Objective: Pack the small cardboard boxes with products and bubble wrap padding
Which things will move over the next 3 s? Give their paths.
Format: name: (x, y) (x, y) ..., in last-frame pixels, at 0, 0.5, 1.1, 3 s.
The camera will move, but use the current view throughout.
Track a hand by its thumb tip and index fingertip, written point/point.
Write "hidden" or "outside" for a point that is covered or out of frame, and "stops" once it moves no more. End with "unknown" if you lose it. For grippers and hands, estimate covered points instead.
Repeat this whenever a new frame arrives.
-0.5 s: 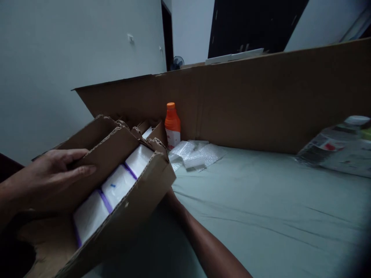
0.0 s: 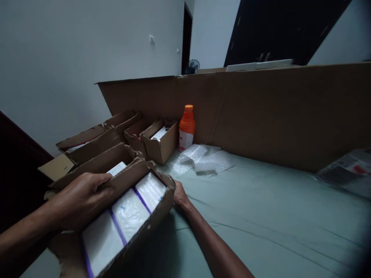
cardboard box of tissue packs: (122, 220) (134, 168) (141, 169) (144, 172)
long cardboard box with white carton: (96, 174) (103, 159) (103, 155) (114, 161)
left hand: (116, 187)/(102, 196) (123, 154)/(123, 156) (109, 172)/(115, 167) (101, 178)/(100, 171)
right hand: (162, 183)/(160, 185) (162, 186)/(160, 180) (148, 186)/(149, 175) (155, 160)/(157, 156)

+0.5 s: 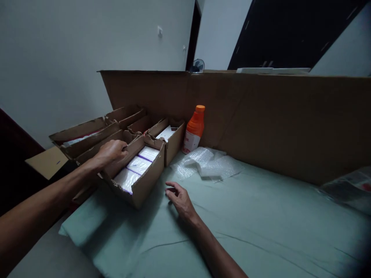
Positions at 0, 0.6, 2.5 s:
cardboard box of tissue packs: (138, 170) (145, 171) (147, 174)
long cardboard box with white carton: (104, 158) (105, 154) (115, 160)
left hand: (127, 153)/(126, 155) (112, 174)/(118, 168) (100, 178)/(98, 170)
right hand: (167, 191)/(164, 184) (152, 190)/(153, 177) (161, 162)/(163, 157)

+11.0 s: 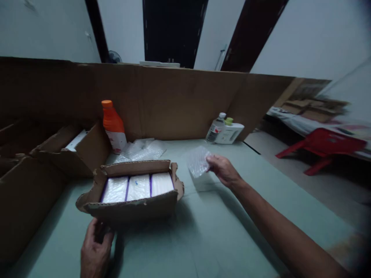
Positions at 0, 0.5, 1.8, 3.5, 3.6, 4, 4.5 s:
bubble wrap sheet: (198, 161) (189, 244) (164, 249) (141, 179) (140, 177) (139, 183) (135, 186)
left hand: (111, 225)/(103, 214) outside/(180, 256) (143, 264)/(148, 252) (81, 187)/(87, 184) (86, 181)/(92, 180) (113, 183)/(108, 187) (65, 157)/(70, 148)
right hand: (205, 157)/(208, 162) (202, 276)/(203, 273) (187, 263)/(176, 250) (181, 160)/(182, 159) (175, 160)/(176, 160) (162, 162)/(160, 163) unknown

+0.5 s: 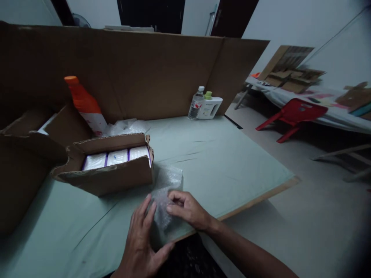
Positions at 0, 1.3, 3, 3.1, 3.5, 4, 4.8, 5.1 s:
bubble wrap sheet: (165, 196) (149, 205) (109, 145) (110, 145) (113, 152) (112, 156) (111, 161) (108, 161)
small cardboard box with white carton: (49, 133) (49, 133) (49, 133) (49, 133) (49, 133) (49, 133) (59, 131) (59, 130)
left hand: (163, 230)/(155, 203) (130, 216)/(135, 209) (54, 156)/(60, 154) (60, 153)/(66, 152) (87, 152)/(86, 158) (37, 136)/(41, 127) (49, 147)/(58, 144) (48, 151)/(53, 141)
right hand: (167, 209)/(171, 211) (166, 211)/(158, 204) (147, 127)/(151, 127) (143, 128)/(147, 129) (136, 134)/(136, 136) unknown

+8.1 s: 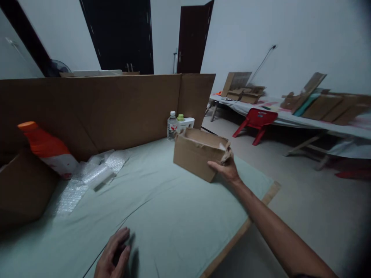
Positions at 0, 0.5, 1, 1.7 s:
cardboard box of tissue packs: (200, 154) (205, 137) (185, 142) (185, 142)
small cardboard box with white carton: (24, 185) (24, 185) (24, 185) outside
left hand: (129, 243)/(129, 232) (127, 241)/(132, 234) (54, 227)/(63, 214) outside
right hand: (208, 162)/(221, 144) (209, 149)/(222, 138) (146, 211)/(138, 204) (138, 216)/(131, 209)

